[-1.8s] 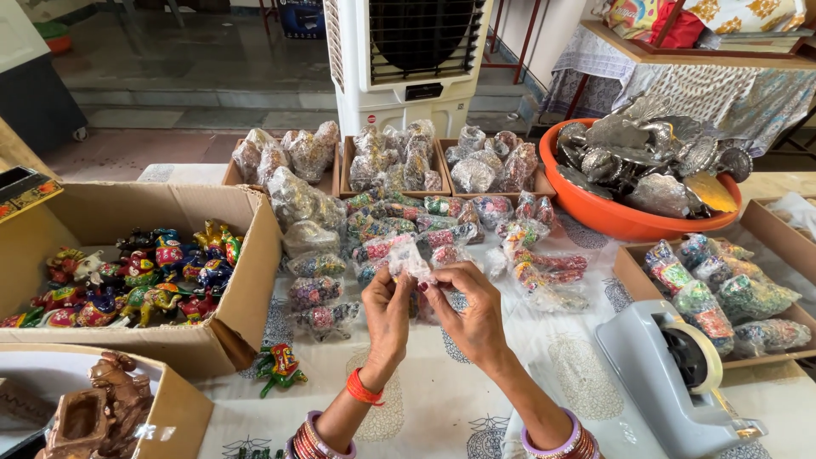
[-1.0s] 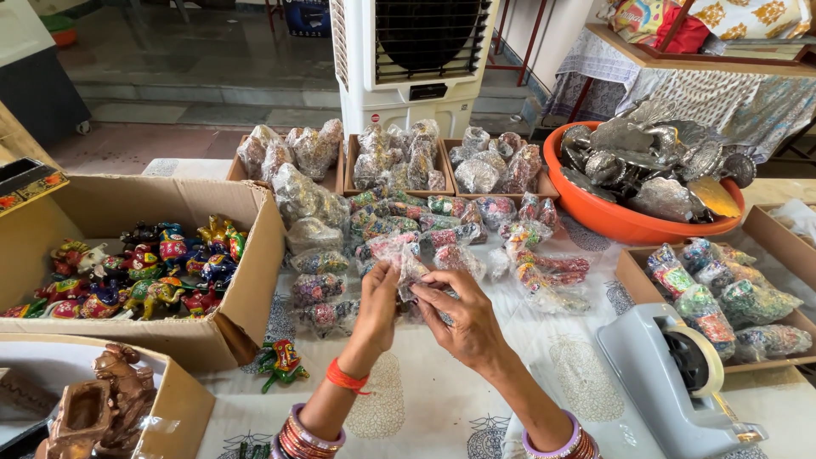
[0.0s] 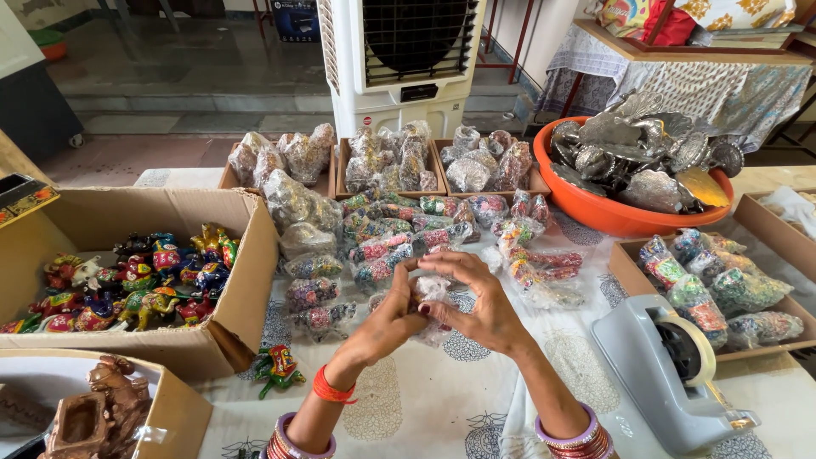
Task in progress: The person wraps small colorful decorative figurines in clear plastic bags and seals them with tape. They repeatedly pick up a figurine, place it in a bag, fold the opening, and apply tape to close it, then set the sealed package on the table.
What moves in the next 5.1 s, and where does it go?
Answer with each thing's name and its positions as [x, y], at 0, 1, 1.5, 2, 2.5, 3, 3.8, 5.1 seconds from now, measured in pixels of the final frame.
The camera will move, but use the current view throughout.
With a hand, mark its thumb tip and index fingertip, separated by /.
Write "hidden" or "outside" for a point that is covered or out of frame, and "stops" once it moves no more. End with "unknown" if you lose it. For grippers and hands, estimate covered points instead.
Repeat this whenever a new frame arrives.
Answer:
small painted figurine in a clear plastic bag: [428, 303] [436, 291] [437, 288] [435, 285] [435, 282] [435, 287] stops
left hand: [424, 315]/[427, 263] [425, 306]/[412, 263] [425, 303]/[437, 254] [427, 304]/[429, 246] [426, 307]/[428, 243] [429, 312]/[435, 247] [434, 322]/[449, 253] [435, 314]/[441, 248]
right hand: [425, 309]/[427, 263] [443, 298]/[442, 274] [450, 286]/[459, 266] [450, 288]/[456, 267] [453, 282]/[458, 269] [455, 288]/[456, 275] [466, 287]/[464, 288] [459, 288]/[462, 277]

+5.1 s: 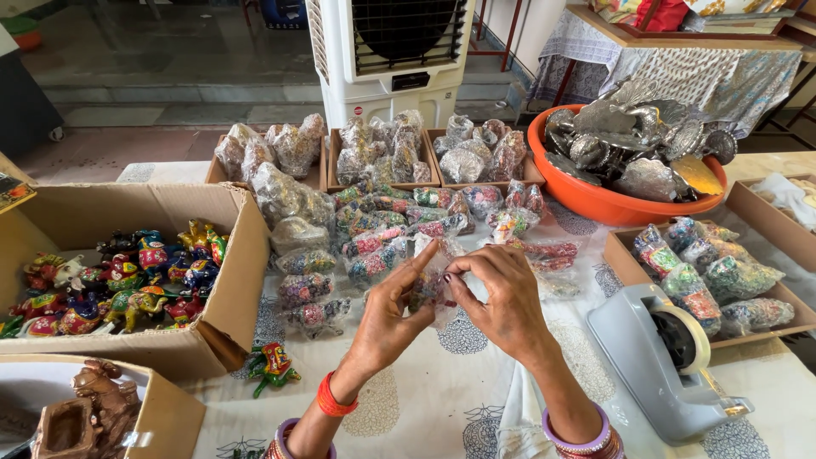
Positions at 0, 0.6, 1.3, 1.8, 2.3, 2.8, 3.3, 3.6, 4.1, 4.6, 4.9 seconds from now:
small painted figurine in a clear plastic bag: [433, 282] [437, 284] [448, 283] [435, 284] [436, 288] [440, 312] [431, 324] [427, 322] [421, 314] [428, 303] [416, 308]
left hand: [429, 308]/[434, 241] [432, 311]/[436, 241] [443, 320]/[450, 266] [424, 308]/[421, 245] [424, 311]/[426, 247] [421, 323]/[434, 255] [405, 334]/[438, 261] [401, 332]/[434, 261] [398, 326]/[425, 251] [412, 305]/[442, 249] [409, 302]/[438, 245]
right hand: [452, 281]/[456, 270] [468, 265]/[463, 264] [500, 239]/[493, 246] [483, 248]/[479, 242] [461, 272]/[461, 258] [468, 280]/[480, 267] [465, 288]/[480, 274] [464, 284]/[481, 271] [455, 282]/[476, 273] [464, 282]/[492, 272] [455, 276]/[485, 275]

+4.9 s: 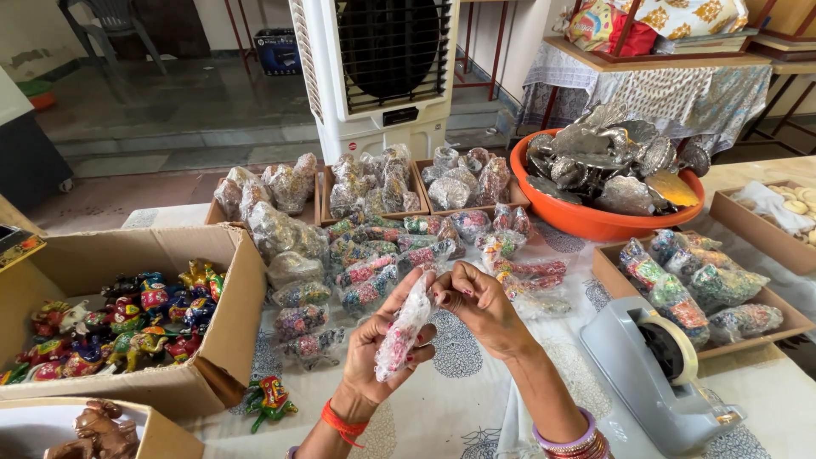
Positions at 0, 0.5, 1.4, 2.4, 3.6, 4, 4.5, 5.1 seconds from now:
small painted figurine in a clear plastic bag: [403, 333] [396, 340] [424, 347] [436, 361] [501, 358] [489, 354] [483, 342] [485, 344]
left hand: [394, 327]/[421, 270] [389, 335]/[424, 275] [413, 336]/[446, 293] [425, 348]/[456, 309] [485, 383]/[477, 303] [488, 373]/[490, 339] [486, 355]/[484, 327] [480, 352]/[482, 325]
right hand: [439, 299]/[468, 297] [467, 281]/[489, 274] [639, 420]/[633, 407] outside/[632, 426] [509, 358]/[499, 338] [516, 347]/[511, 334] [516, 353]/[507, 343] [498, 362]/[494, 351]

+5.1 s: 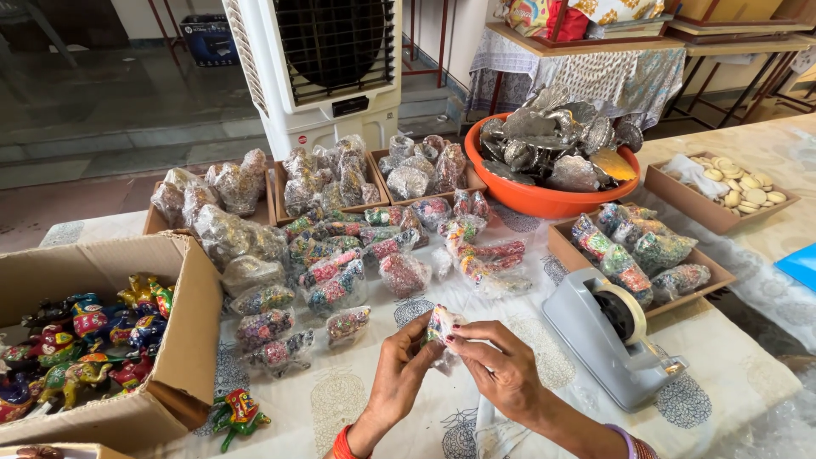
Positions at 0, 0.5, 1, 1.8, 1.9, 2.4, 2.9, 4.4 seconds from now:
small painted figurine in a clear plastic bag: [444, 334] [441, 335] [440, 338] [434, 322] [436, 326] [440, 347] [458, 373] [460, 375]
strip of clear adhesive tape: hidden hidden hidden hidden hidden hidden [658, 350] [678, 383]
left hand: [440, 342]/[440, 314] [437, 345]/[436, 297] [423, 351]/[437, 298] [433, 339]/[424, 291] [435, 342]/[426, 293] [442, 355]/[439, 333] [454, 378]/[443, 353] [454, 379]/[442, 356]
right hand: [458, 351]/[452, 341] [456, 358]/[445, 343] [455, 357]/[444, 343] [455, 372]/[436, 348] [460, 374]/[440, 350] [674, 370]/[670, 348] [679, 371]/[665, 351] [689, 398]/[679, 399]

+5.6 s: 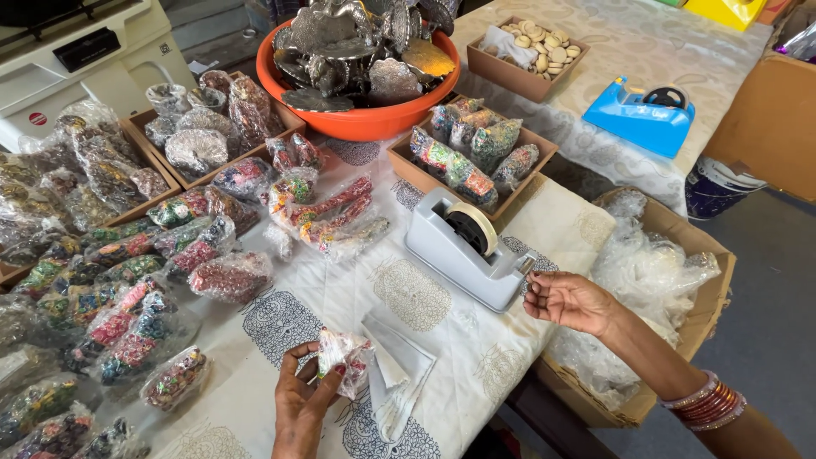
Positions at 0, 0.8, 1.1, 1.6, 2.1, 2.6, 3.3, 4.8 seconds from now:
small painted figurine in a clear plastic bag: [343, 361] [338, 360] [331, 372] [322, 372] [325, 376] [315, 375] [341, 381] [249, 306]
strip of clear adhesive tape: [527, 280] [429, 363] [357, 375] [335, 364] [327, 361] [323, 367] hidden hidden
left hand: [338, 370]/[320, 345] [341, 378]/[325, 343] [333, 386]/[300, 335] [327, 380]/[308, 346] [331, 384]/[313, 349] [329, 388]/[306, 351] [330, 404]/[302, 355] [180, 388]/[212, 355]
right hand: [536, 278]/[531, 282] [442, 378]/[425, 361] [380, 384]/[376, 384] [355, 367]/[350, 372] [346, 371]/[333, 363] [343, 374]/[331, 359] [350, 309]/[334, 268] [278, 312]/[262, 266]

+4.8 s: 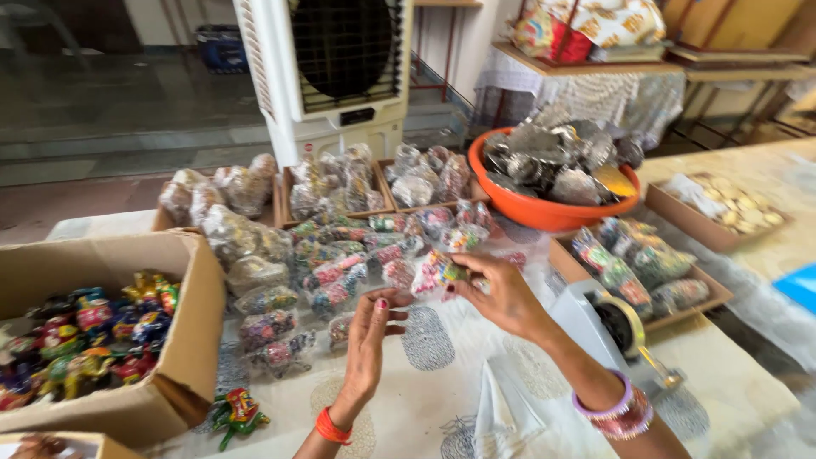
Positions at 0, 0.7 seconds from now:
small painted figurine in a clear plastic bag: [436, 274] [420, 304]
left hand: [383, 302]/[399, 296] [441, 363]/[439, 358]
right hand: [453, 285]/[453, 254] [435, 309]/[421, 289]

